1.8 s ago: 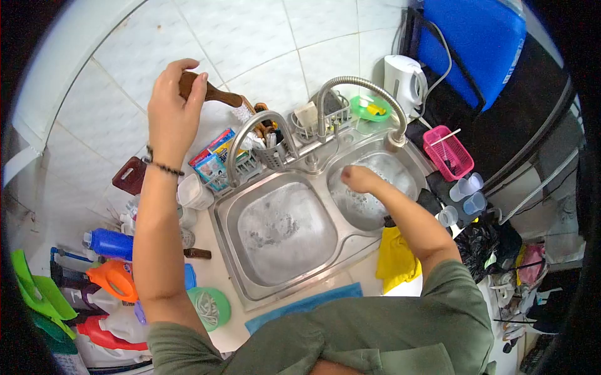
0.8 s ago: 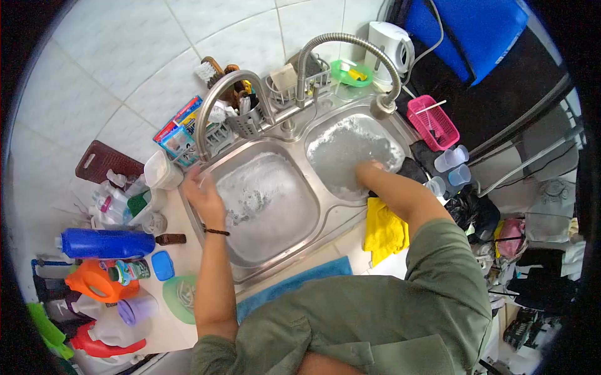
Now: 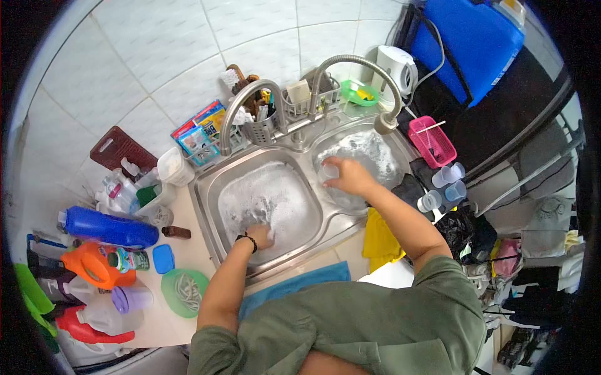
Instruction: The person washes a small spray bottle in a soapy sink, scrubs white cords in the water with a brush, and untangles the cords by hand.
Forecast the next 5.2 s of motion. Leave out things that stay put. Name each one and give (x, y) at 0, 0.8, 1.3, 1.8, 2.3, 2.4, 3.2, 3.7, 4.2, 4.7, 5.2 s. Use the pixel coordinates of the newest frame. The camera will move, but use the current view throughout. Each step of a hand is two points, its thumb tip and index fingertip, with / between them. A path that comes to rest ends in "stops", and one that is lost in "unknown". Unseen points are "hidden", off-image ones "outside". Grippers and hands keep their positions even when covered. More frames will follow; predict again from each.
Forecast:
left hand: (273, 242)/(267, 226) (261, 214)/(255, 211) (284, 246)/(282, 234) (197, 268)/(187, 249) (181, 286)/(176, 281) (184, 286)/(177, 281) (183, 285)/(176, 276) (189, 287)/(178, 273) (180, 277)/(182, 285) (188, 276)/(187, 286) (198, 294)/(187, 279)
right hand: (327, 182)/(327, 161) (393, 113)/(398, 102) (350, 175)/(349, 164) (348, 162)/(350, 144) (357, 145)/(354, 126) (369, 127)/(371, 115) (411, 112)/(412, 106) (400, 126)/(402, 124) (350, 158)/(353, 158) (399, 110)/(401, 103) (410, 138)/(413, 130)

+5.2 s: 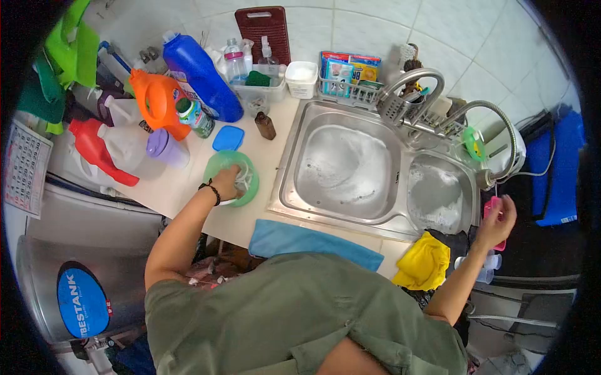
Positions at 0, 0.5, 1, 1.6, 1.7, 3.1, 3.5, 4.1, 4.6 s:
small amber bottle: (266, 127) (266, 127) (266, 127) (269, 123) (271, 128) (333, 187) (344, 187) (332, 185) (335, 183)
left hand: (239, 189)/(239, 170) (232, 171)/(232, 155) (247, 142)/(238, 118) (276, 130)/(270, 115) (277, 132)/(271, 119) (337, 190)/(335, 177) (350, 193)/(350, 179) (338, 199)/(338, 180) (340, 196)/(341, 183)
right hand: (499, 201)/(505, 197) (291, 147)/(292, 142) (315, 156)/(320, 148) (321, 190)/(324, 184) (324, 201)/(325, 195) (498, 227)/(501, 224) (500, 224)/(502, 217) (383, 197)/(387, 193) (367, 189)/(372, 185)

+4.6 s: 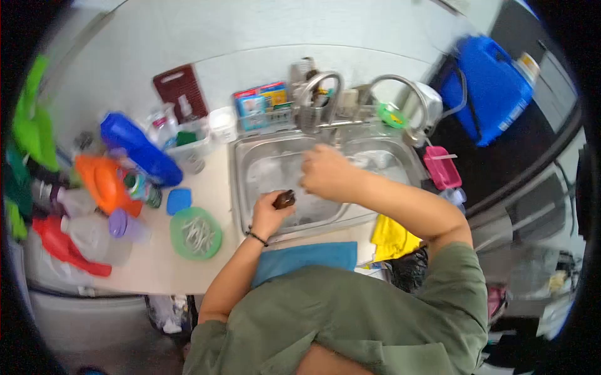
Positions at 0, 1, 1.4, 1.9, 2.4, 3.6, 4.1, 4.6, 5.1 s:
small amber bottle: (284, 200) (272, 192) (279, 183) (272, 182) (269, 184) (224, 163) (135, 197) (164, 144) (194, 121)
black spray nozzle: hidden hidden (297, 175) (289, 177) (286, 179) (220, 136) (125, 178) (153, 126) (189, 107)
blue square lid: (179, 201) (179, 201) (179, 201) (179, 201) (179, 201) (179, 201) (176, 201) (179, 198) (188, 191)
left hand: (293, 208)/(289, 197) (283, 196)/(278, 188) (287, 190)/(279, 176) (278, 190)/(272, 174) (276, 194)/(272, 181) (233, 160)/(230, 156) (143, 191)/(139, 186) (171, 138)/(164, 139) (198, 122)/(189, 116)
right hand: (311, 189)/(313, 184) (298, 185)/(287, 183) (280, 171)/(287, 160) (277, 175)/(277, 168) (283, 176)/(274, 168) (235, 153)/(230, 148) (195, 200)/(188, 200) (197, 201)/(185, 199) (216, 194)/(207, 192)

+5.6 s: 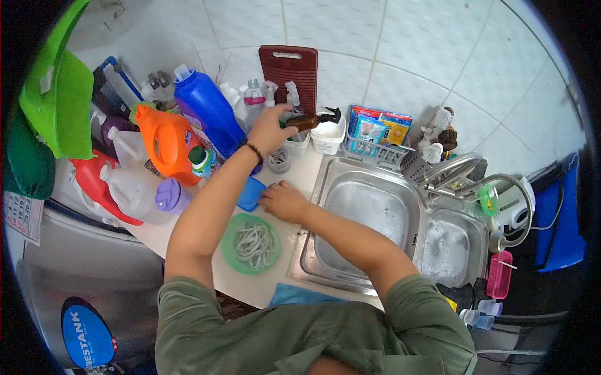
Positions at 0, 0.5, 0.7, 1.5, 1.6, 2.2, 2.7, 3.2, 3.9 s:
small amber bottle: (301, 123) (313, 121) (319, 118) (292, 120) stops
black spray nozzle: (330, 116) (332, 117) (333, 118) (279, 100) (275, 101) stops
blue square lid: (251, 193) (290, 213) (302, 216) (298, 221) (298, 219) (306, 211) (327, 123) stops
left hand: (294, 131)/(288, 109) (317, 134)/(315, 111) (326, 131)/(327, 110) (292, 113)/(277, 106) (292, 110)/(277, 105) (298, 139)/(285, 114) (301, 159)/(294, 132) (264, 250)/(262, 236) (264, 235)/(257, 228)
right hand: (269, 210)/(264, 204) (312, 231)/(303, 226) (322, 232)/(317, 229) (323, 229)/(313, 224) (326, 230)/(316, 225) (326, 212)/(328, 205) (336, 129)/(345, 126) (326, 180)/(329, 175) (344, 243)/(342, 240)

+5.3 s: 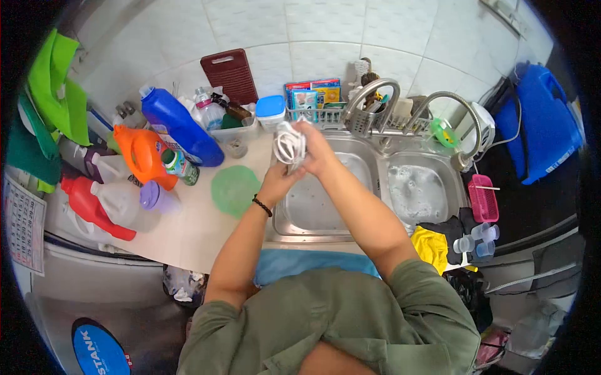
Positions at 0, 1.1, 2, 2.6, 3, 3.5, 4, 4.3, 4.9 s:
bunch of white cords: (289, 146) (305, 177) (309, 171) (319, 173) (323, 162) (317, 149) (336, 156) (314, 163) (306, 166)
left hand: (301, 169)/(297, 162) (304, 158)/(311, 164) (306, 158)/(314, 166) (324, 166)/(329, 172) (317, 148)/(323, 145) (307, 128)/(315, 140) (335, 142)/(344, 146) (310, 145)/(322, 152) (321, 150)/(326, 158)
right hand: (296, 125)/(290, 125) (298, 162)/(301, 163) (317, 155)/(320, 159) (324, 151)/(328, 155) (317, 158)/(321, 150) (363, 160)/(342, 160) (345, 134)/(344, 128) (311, 155)/(316, 160) (339, 139)/(337, 145)

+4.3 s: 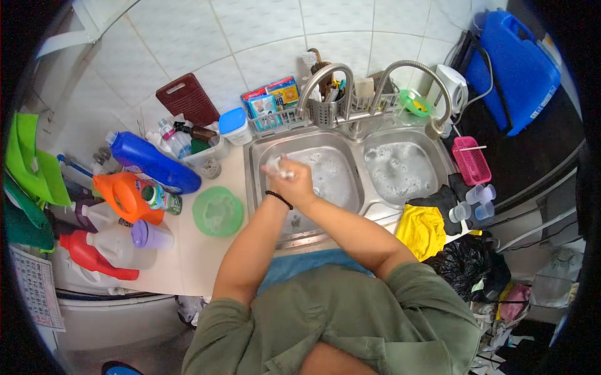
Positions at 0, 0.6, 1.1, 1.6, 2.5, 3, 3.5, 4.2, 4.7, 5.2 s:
bunch of white cords: (279, 169) (275, 173) (305, 155) (280, 164) (199, 188) (221, 222) (221, 156) (305, 168) (286, 157) (292, 173)
left hand: (273, 151)/(287, 155) (287, 153)/(293, 160) (297, 144)/(302, 140) (289, 157)/(299, 159) (201, 203)/(200, 193) (184, 207)/(185, 199) (185, 176)/(219, 155) (302, 143)/(305, 153) (272, 140)/(286, 141) (289, 151)/(303, 158)
right hand: (272, 163)/(280, 165) (302, 137)/(302, 144) (322, 138)/(304, 141) (275, 167)/(271, 161) (203, 192)/(195, 189) (226, 221)/(219, 216) (216, 124)/(214, 125) (313, 139)/(312, 142) (282, 134)/(280, 141) (279, 147)/(282, 153)

